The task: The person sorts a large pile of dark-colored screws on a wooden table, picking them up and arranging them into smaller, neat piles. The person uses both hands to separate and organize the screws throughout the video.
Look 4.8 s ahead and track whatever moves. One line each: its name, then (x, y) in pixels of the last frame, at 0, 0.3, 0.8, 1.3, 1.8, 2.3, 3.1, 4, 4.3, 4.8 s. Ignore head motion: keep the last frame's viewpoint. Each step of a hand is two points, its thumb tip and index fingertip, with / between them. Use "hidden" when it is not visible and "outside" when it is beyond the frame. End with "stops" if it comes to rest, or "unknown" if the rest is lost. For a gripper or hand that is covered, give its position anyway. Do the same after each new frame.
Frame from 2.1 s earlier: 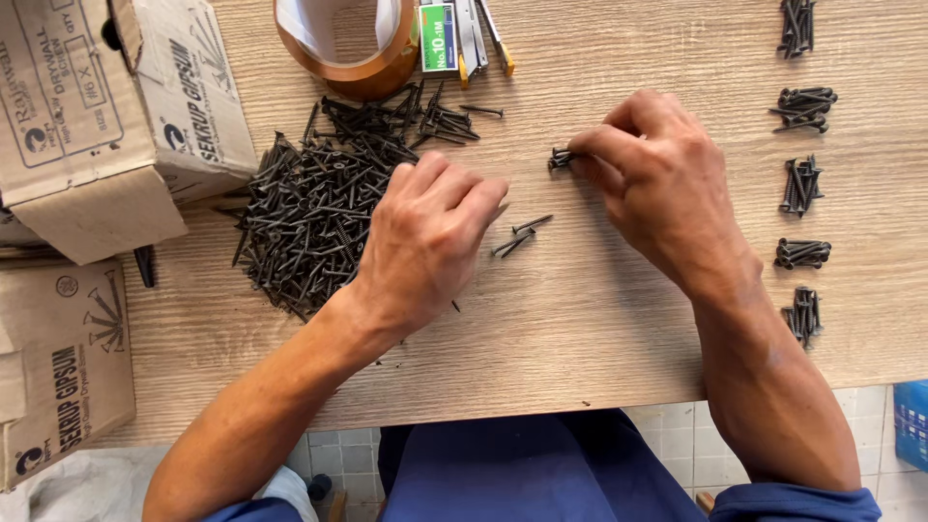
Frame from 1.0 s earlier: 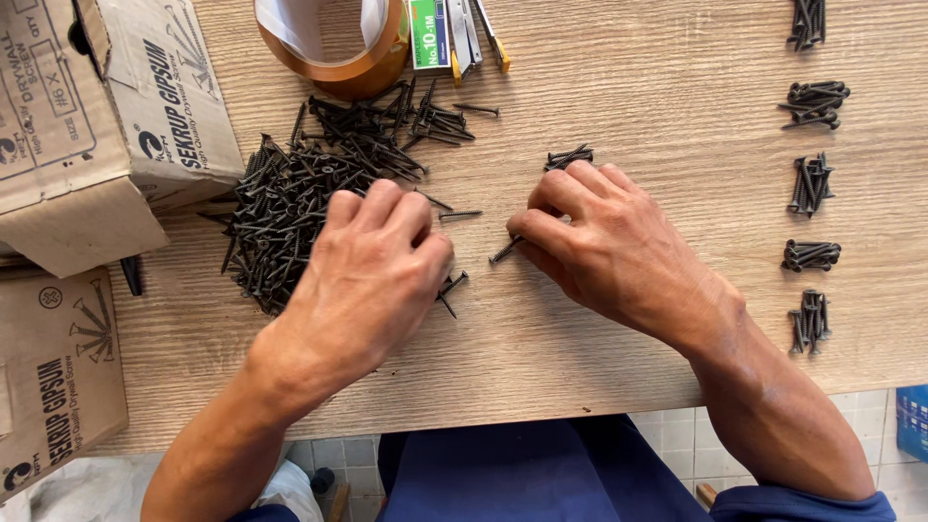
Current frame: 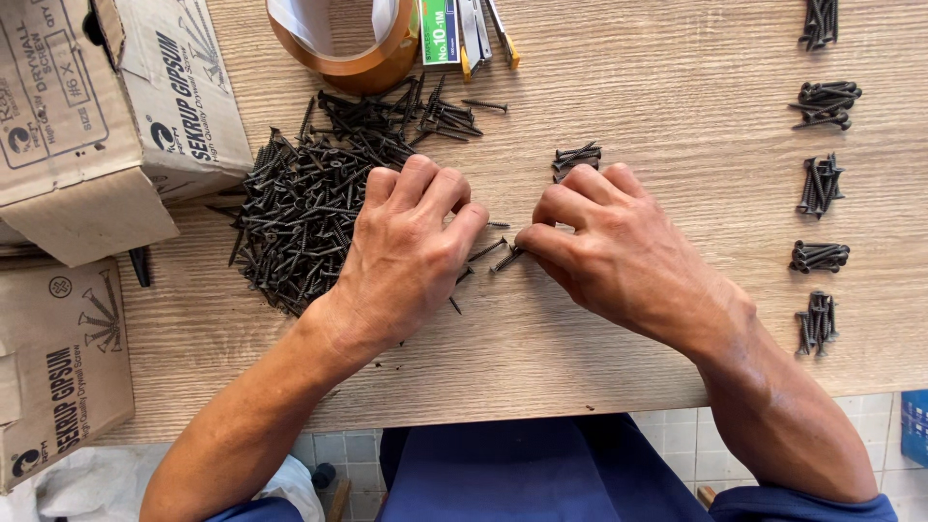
small bunch of black screws: (576, 158) (576, 158) (576, 158) (576, 158) (576, 158) (576, 158) (576, 158) (578, 182) (598, 147) outside
left hand: (469, 208)/(461, 227) (474, 214)/(459, 230) (490, 269)/(461, 240) (497, 223)/(489, 236) (485, 272)/(484, 230) (493, 233)/(484, 225) (537, 237)/(530, 205) (561, 193)/(581, 160) (575, 175)/(589, 131) outside
right hand: (535, 241)/(539, 247) (539, 241)/(542, 250) (545, 244)/(558, 255) (547, 232)/(551, 247) (576, 234)/(545, 224) (569, 226)/(527, 212) (585, 207)/(596, 213) (584, 188)/(571, 172) (601, 167)/(600, 149) outside

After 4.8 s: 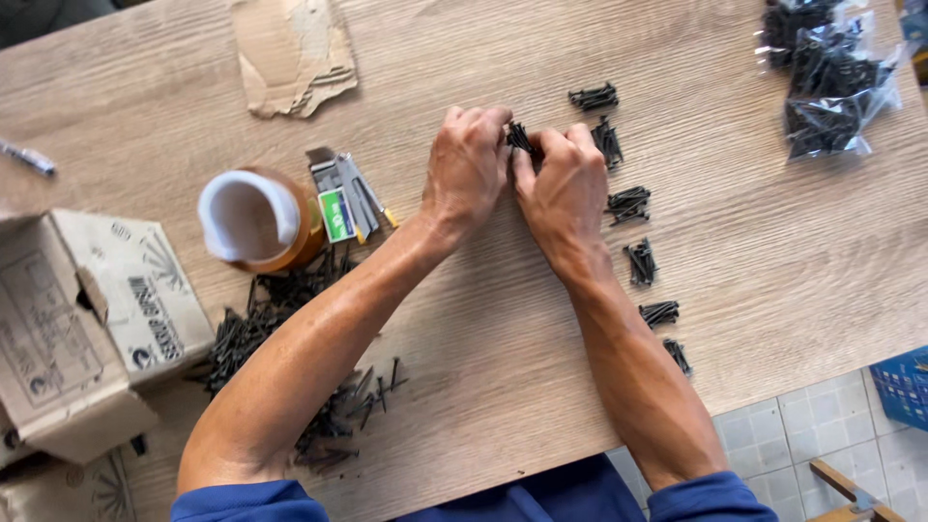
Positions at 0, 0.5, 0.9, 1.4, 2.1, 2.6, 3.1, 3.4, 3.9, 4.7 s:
small bunch of black screws: (518, 139) (536, 109) (536, 109) (543, 112) (543, 112) (543, 112) (543, 112) hidden hidden hidden
small bunch of black screws: hidden hidden hidden hidden (363, 322) (420, 357) (412, 357) (411, 358) (413, 359) (418, 372)
left hand: (508, 149)/(515, 117) (517, 115)/(529, 97) (507, 116)/(520, 96) (440, 174)/(438, 150) (359, 333)/(365, 327) (426, 369)/(417, 363) (409, 373)/(396, 361) (409, 375)/(390, 351) (414, 378)/(411, 352) (396, 360)/(398, 346)
right hand: (520, 151)/(528, 142) (530, 124)/(545, 108) (528, 126)/(545, 109) (467, 156)/(470, 151) (408, 314)/(400, 316) (447, 360)/(435, 350) (442, 366)/(435, 351) (437, 366)/(427, 347) stops

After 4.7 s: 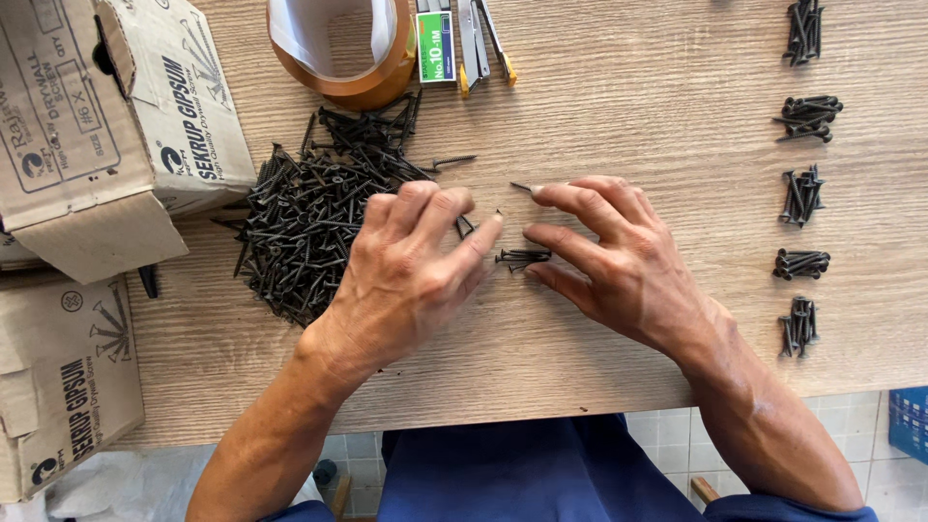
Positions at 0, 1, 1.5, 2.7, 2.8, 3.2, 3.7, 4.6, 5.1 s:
left hand: (485, 243)/(497, 223) (464, 220)/(462, 196) (407, 214)/(431, 188) (407, 242)/(408, 228) (409, 243)/(416, 221) (413, 236)/(413, 224) (419, 238)/(421, 217) (511, 290)/(501, 241) (501, 276)/(514, 229)
right hand: (524, 265)/(530, 234) (531, 267)/(530, 235) (530, 259)/(528, 234) (503, 203)/(451, 207) (508, 201)/(440, 210) (477, 187)/(471, 190) (494, 186)/(501, 200) (529, 274)/(525, 240) (537, 267)/(531, 249)

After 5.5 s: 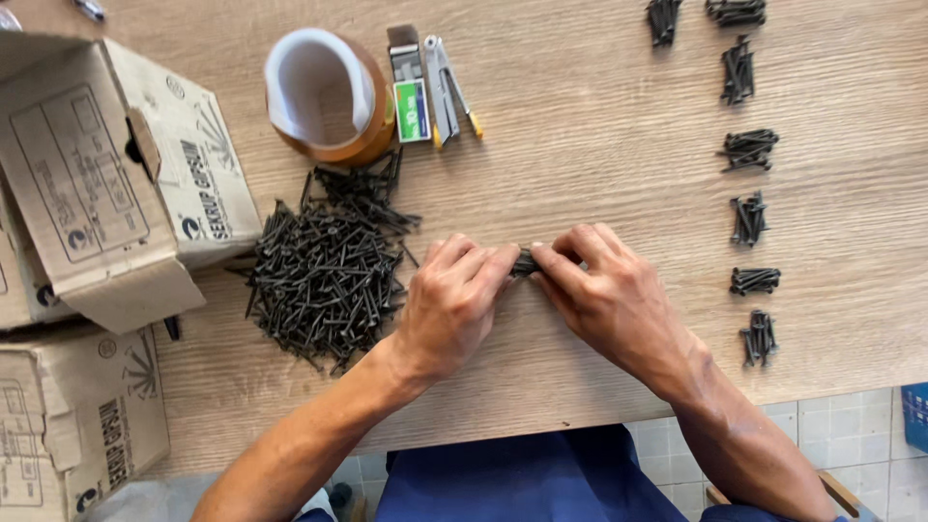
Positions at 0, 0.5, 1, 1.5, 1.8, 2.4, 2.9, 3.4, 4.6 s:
small bunch of black screws: (523, 262) (645, 115) (657, 87) (660, 91) (660, 92) (666, 86) (664, 94) stops
small bunch of black screws: hidden hidden hidden hidden hidden hidden hidden (421, 322) (540, 259)
left hand: (510, 277)/(522, 249) (624, 138)/(636, 107) (642, 120)/(645, 58) (637, 114)/(637, 87) (640, 115)/(635, 88) (638, 104)/(639, 64) (389, 264)/(385, 237) (388, 340)/(397, 356) (462, 257)/(462, 252)
right hand: (539, 268)/(537, 256) (668, 122)/(661, 125) (673, 99)/(670, 55) (674, 103)/(673, 54) (675, 104)/(674, 56) (683, 96)/(690, 46) (443, 310)/(420, 303) (443, 311)/(425, 313) (543, 273)/(530, 245)

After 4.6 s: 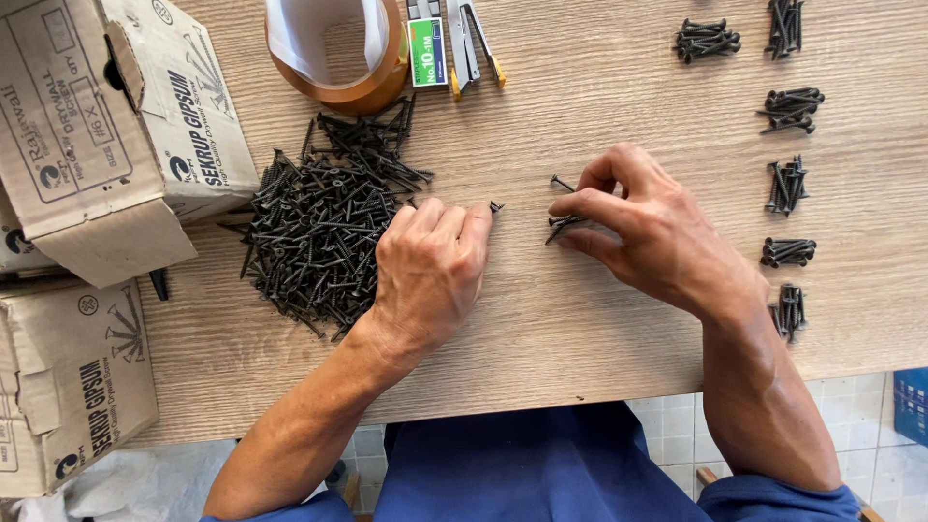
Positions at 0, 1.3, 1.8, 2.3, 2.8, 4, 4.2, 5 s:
small bunch of black screws: (564, 220) (577, 210) (590, 207) (568, 213) (566, 212) (561, 212) hidden hidden
left hand: (480, 216)/(479, 211) (538, 217)/(569, 186) (557, 214)/(583, 192) (516, 220)/(519, 226) (531, 201)/(530, 208) (464, 199)/(472, 193) (454, 187)/(450, 170) (436, 201)/(463, 200)
right hand: (565, 236)/(554, 205) (590, 224)/(575, 186) (590, 222)/(582, 186) (589, 223)/(580, 178) (579, 223)/(568, 185) (547, 224)/(550, 188) (511, 234)/(517, 211) (486, 232)/(516, 227)

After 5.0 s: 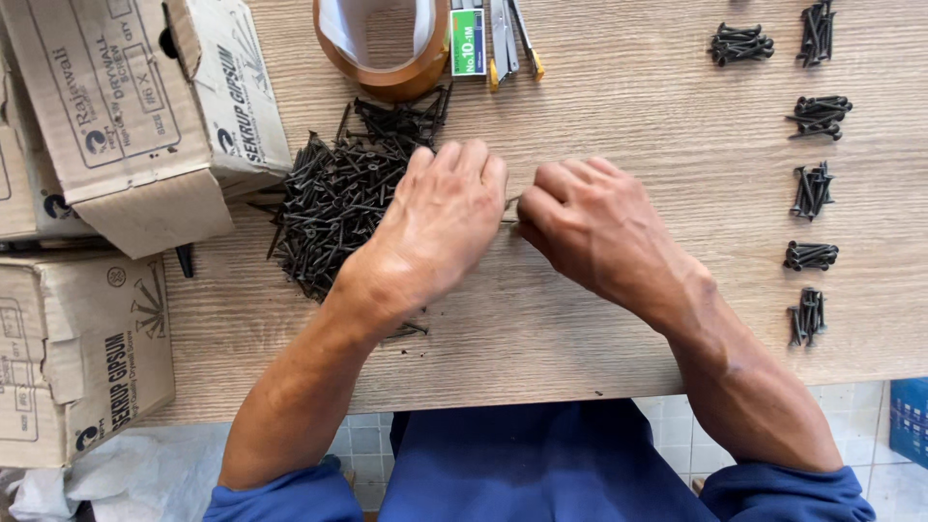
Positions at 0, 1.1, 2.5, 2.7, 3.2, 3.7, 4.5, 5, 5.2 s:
small bunch of black screws: hidden hidden hidden hidden hidden hidden (587, 196) (606, 199) (598, 199)
left hand: (466, 191)/(491, 192) (479, 247)/(492, 246) (475, 239)/(488, 187) (473, 240)/(499, 180) (462, 224)/(485, 197) (484, 224)/(477, 184) (565, 225)/(559, 167) (573, 228)/(580, 173) (570, 244)/(567, 182)
right hand: (515, 223)/(546, 219) (449, 127)/(465, 127) (516, 193)/(535, 203) (504, 234)/(510, 209) (530, 217)/(525, 226) (516, 190)/(516, 189) (600, 226)/(591, 169) (601, 237)/(605, 183) (607, 213)/(606, 184)

